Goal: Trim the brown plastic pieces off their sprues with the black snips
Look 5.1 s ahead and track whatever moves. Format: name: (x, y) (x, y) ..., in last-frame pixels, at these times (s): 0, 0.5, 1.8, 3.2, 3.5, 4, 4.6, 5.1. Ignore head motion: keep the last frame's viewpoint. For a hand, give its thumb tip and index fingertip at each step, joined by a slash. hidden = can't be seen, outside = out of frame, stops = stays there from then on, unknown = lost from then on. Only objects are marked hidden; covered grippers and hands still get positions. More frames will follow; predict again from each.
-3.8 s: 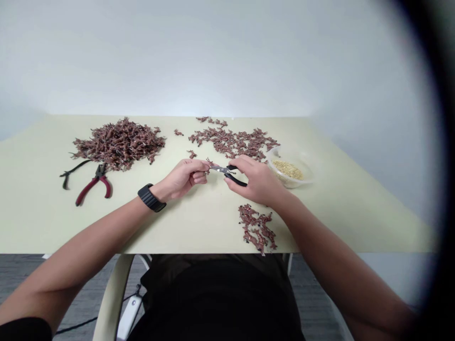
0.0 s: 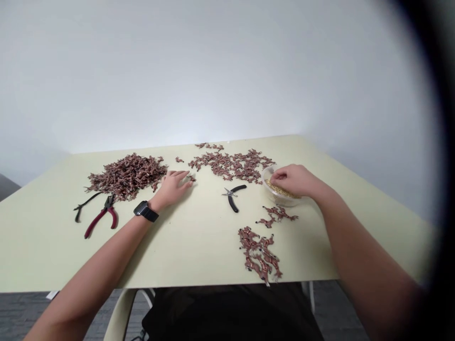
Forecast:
small brown plastic piece: (191, 177) (185, 181) (194, 187) hidden hidden hidden hidden hidden
small brown plastic piece: (179, 160) (179, 160) (179, 160) hidden (203, 188) (207, 190) (206, 195) (197, 211)
left hand: (193, 182)/(192, 172) (192, 186)/(190, 183) (207, 193)/(206, 191) unknown
right hand: (275, 182)/(274, 185) (275, 185)/(277, 186) (219, 185)/(221, 191) (214, 187)/(218, 191) (209, 188)/(209, 191) (211, 189)/(215, 192) (213, 192)/(215, 195) (213, 196)/(214, 200)

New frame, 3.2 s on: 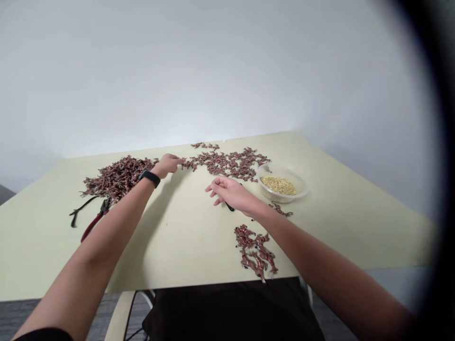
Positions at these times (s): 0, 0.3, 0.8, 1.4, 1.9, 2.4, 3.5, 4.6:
small brown plastic piece: hidden (198, 189) (202, 190) (201, 195) (192, 212) (192, 212) (192, 212) hidden
right hand: (209, 187)/(213, 191) (204, 188)/(204, 191) (207, 189)/(211, 192) (209, 192)/(211, 195) (208, 195)/(210, 200) (203, 200)/(207, 203) (206, 197)/(211, 201) (211, 191)/(212, 194)

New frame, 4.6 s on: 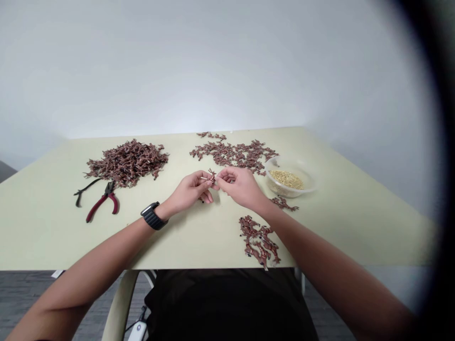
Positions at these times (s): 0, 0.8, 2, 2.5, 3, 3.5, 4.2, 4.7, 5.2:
left hand: (216, 181)/(213, 182) (217, 183)/(214, 184) (213, 186)/(213, 187) (216, 183)/(215, 188) (212, 182)/(211, 187) (212, 183)/(212, 187) (213, 176)/(215, 186) (209, 175)/(215, 181) (210, 174)/(214, 183)
right hand: (218, 180)/(218, 183) (220, 181)/(221, 184) (217, 180)/(218, 185) (214, 180)/(218, 175) (267, 153)/(266, 157) (275, 171)/(275, 172) (265, 154)/(264, 158) (225, 175)/(220, 177) (221, 177)/(223, 180)

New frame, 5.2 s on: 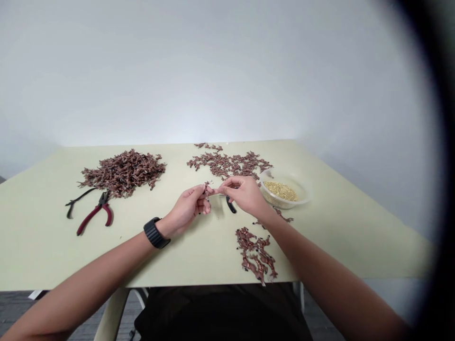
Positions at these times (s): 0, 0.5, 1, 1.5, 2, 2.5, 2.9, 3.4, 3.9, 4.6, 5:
left hand: (207, 185)/(211, 194) (210, 187)/(213, 194) (209, 185)/(213, 193) (212, 188)/(212, 194) (216, 195)/(214, 196) (215, 195)/(218, 194) (212, 198)/(213, 191) (215, 198)/(217, 197) stops

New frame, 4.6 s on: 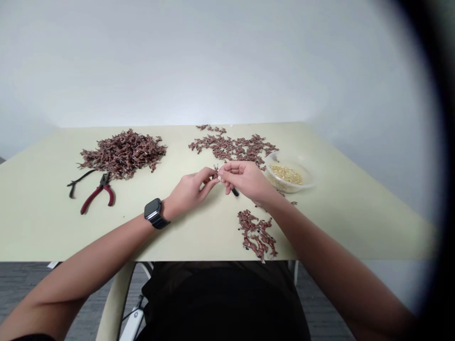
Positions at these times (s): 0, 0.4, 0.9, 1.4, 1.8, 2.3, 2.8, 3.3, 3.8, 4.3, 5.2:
black-handled snips: (235, 190) (235, 190) (235, 190) (235, 190) (235, 190) (235, 190) (235, 190) (229, 161) (223, 166) (221, 171) (221, 167)
small brown plastic piece: (216, 173) (216, 176) (216, 174) (216, 176) (218, 175) (217, 175) (211, 169) (213, 169) (215, 174) (216, 177) (207, 164)
left hand: (217, 182)/(215, 178) (219, 180)/(218, 180) (217, 184)/(216, 178) (219, 182)/(218, 180) (215, 184)/(219, 178) (218, 185)/(217, 181) (214, 175)/(214, 171) (214, 173)/(217, 175) (215, 173)/(219, 179) (215, 176)/(221, 180) (206, 163)/(210, 167)
right hand: (217, 174)/(221, 178) (218, 173)/(220, 176) (217, 174)/(224, 180) (220, 173)/(221, 181) (217, 175)/(224, 180) (220, 176)/(226, 186) (225, 174)/(235, 184) (245, 153)/(244, 167) (220, 181)/(226, 163) (222, 179)/(226, 173) (226, 172)/(224, 164)

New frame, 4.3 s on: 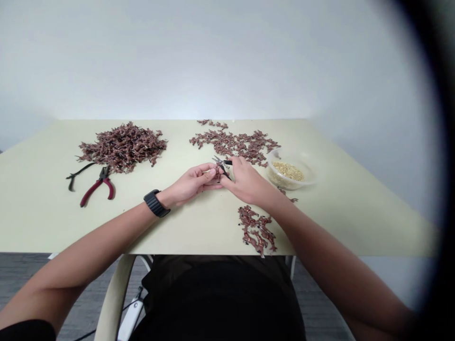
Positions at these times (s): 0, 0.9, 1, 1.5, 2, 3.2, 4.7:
small brown plastic piece: (218, 172) (208, 159) (209, 159) (208, 158) (207, 160) (203, 155) (207, 161)
left hand: (217, 171)/(223, 175) (208, 157)/(212, 162) (208, 158)/(212, 162) (209, 161)/(212, 160) (205, 156)/(211, 163) (205, 163)/(207, 157) (206, 157)/(208, 166)
right hand: (224, 175)/(228, 168) (227, 167)/(226, 160) (227, 167)/(226, 160) (225, 166)/(225, 167) (228, 164)/(227, 158) (223, 163)/(223, 174) (226, 167)/(227, 160)

